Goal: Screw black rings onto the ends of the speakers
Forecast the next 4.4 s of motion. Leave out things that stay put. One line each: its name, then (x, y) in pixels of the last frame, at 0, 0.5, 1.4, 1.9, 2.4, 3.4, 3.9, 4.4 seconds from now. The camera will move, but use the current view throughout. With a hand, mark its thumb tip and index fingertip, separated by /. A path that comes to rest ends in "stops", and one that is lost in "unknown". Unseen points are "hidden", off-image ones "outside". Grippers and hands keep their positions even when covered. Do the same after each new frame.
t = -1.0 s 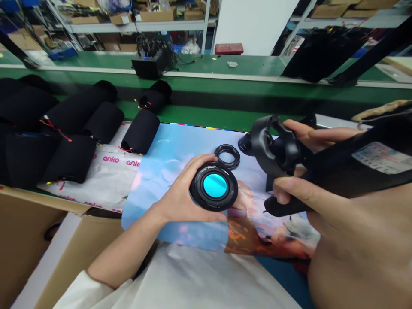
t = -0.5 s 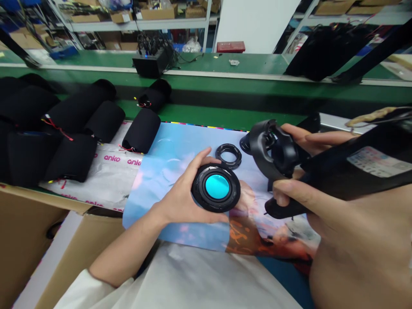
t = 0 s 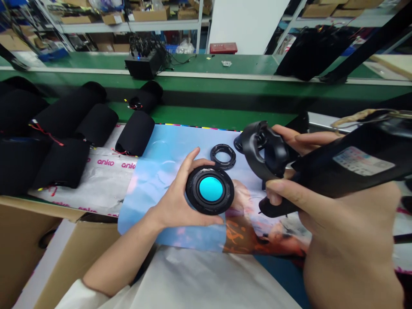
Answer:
black cylindrical speaker with blue end: (210, 189) (209, 186) (206, 182) (204, 182) (257, 185) (283, 191) stops
black plastic ring: (263, 151) (260, 154) (207, 183) (205, 185) (257, 188) (283, 193) stops
black corded electric screwdriver: (338, 170) (339, 170) (244, 170) (265, 173) hidden hidden hidden hidden
left hand: (223, 233)/(201, 149) (221, 228)/(206, 162) (216, 226)/(207, 157) (227, 214)/(204, 157) (270, 211)/(263, 160) (295, 219)/(295, 167) (299, 222)/(293, 167) (296, 221)/(291, 166)
right hand: (261, 178)/(293, 140) (257, 182)/(289, 144) (221, 201)/(215, 164) (231, 194)/(229, 162) unknown

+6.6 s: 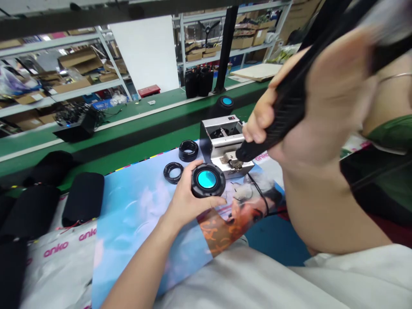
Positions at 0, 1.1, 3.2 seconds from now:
black cylindrical speaker with blue end: (207, 180) (208, 181) (124, 171)
black plastic ring: (208, 182) (208, 183) (124, 145)
black corded electric screwdriver: (296, 94) (244, 80) hidden
left hand: (228, 200)/(201, 162) (230, 205)/(188, 154) (140, 156)/(123, 151)

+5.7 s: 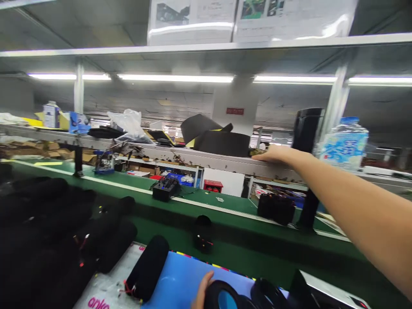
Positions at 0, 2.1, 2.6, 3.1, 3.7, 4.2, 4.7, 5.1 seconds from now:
smartphone: hidden (269, 132) (265, 143) hidden hidden hidden hidden hidden

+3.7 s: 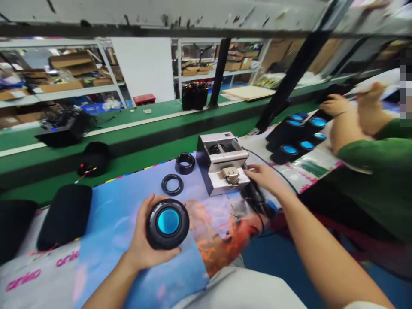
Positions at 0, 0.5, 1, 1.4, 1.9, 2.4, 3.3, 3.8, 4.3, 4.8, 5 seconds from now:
black cylindrical speaker with blue end: (168, 223) (183, 218) (201, 212) (209, 208) (205, 208) (206, 211) (153, 242) (154, 241) (150, 244) stops
black plastic ring: (185, 160) (185, 160) (185, 160) (185, 160) (185, 160) (185, 160) (174, 181) (167, 232) (164, 234) (166, 233) (167, 231)
black corded electric screwdriver: (255, 197) (270, 182) (305, 145) (276, 130) (274, 138) (270, 149) (187, 183) (191, 194) (171, 214) (171, 222) (172, 219)
left hand: (180, 249)/(154, 194) (202, 253)/(181, 193) (217, 234)/(177, 183) (230, 229)/(203, 187) (227, 229)/(199, 188) (229, 237)/(201, 191) (180, 280)/(139, 217) (181, 281)/(133, 214) (181, 287)/(124, 220) (183, 292)/(127, 220) (183, 294)/(129, 215)

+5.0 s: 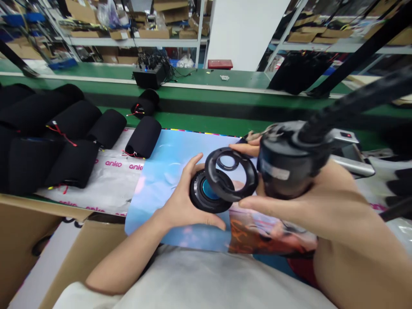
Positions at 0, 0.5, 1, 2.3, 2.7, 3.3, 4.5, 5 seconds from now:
black cylindrical speaker with blue end: (209, 189) (213, 185) (212, 186) (260, 185) (260, 186) (261, 186) (256, 178) (252, 177)
black plastic ring: (212, 189) (215, 187) (213, 188) (253, 188) (254, 188) (254, 188) (249, 180) (244, 179)
black corded electric screwdriver: (241, 179) (247, 172) (240, 174) hidden hidden hidden hidden hidden
left hand: (222, 238)/(200, 155) (225, 238)/(201, 152) (225, 235)/(204, 152) (276, 219)/(258, 164) (278, 222)/(260, 164) (274, 218)/(259, 164) (272, 203)/(254, 158) (277, 207)/(254, 161)

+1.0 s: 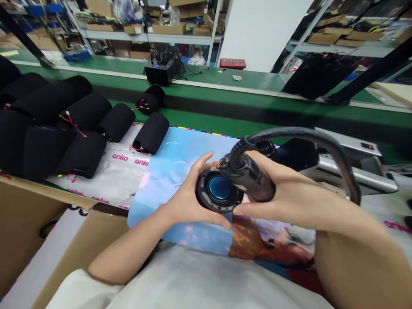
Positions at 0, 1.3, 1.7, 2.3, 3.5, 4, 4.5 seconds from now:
black cylindrical speaker with blue end: (220, 188) (269, 191) (270, 192) (271, 192) (266, 184) (261, 182) (261, 184)
black plastic ring: (220, 190) (274, 194) (275, 194) (276, 195) (271, 188) (266, 186) (267, 188)
left hand: (229, 238)/(213, 152) (284, 228)/(270, 169) (286, 231)/(272, 170) (283, 227)/(270, 169) (282, 211)/(264, 163) (286, 216)/(265, 166) (285, 218)/(263, 166)

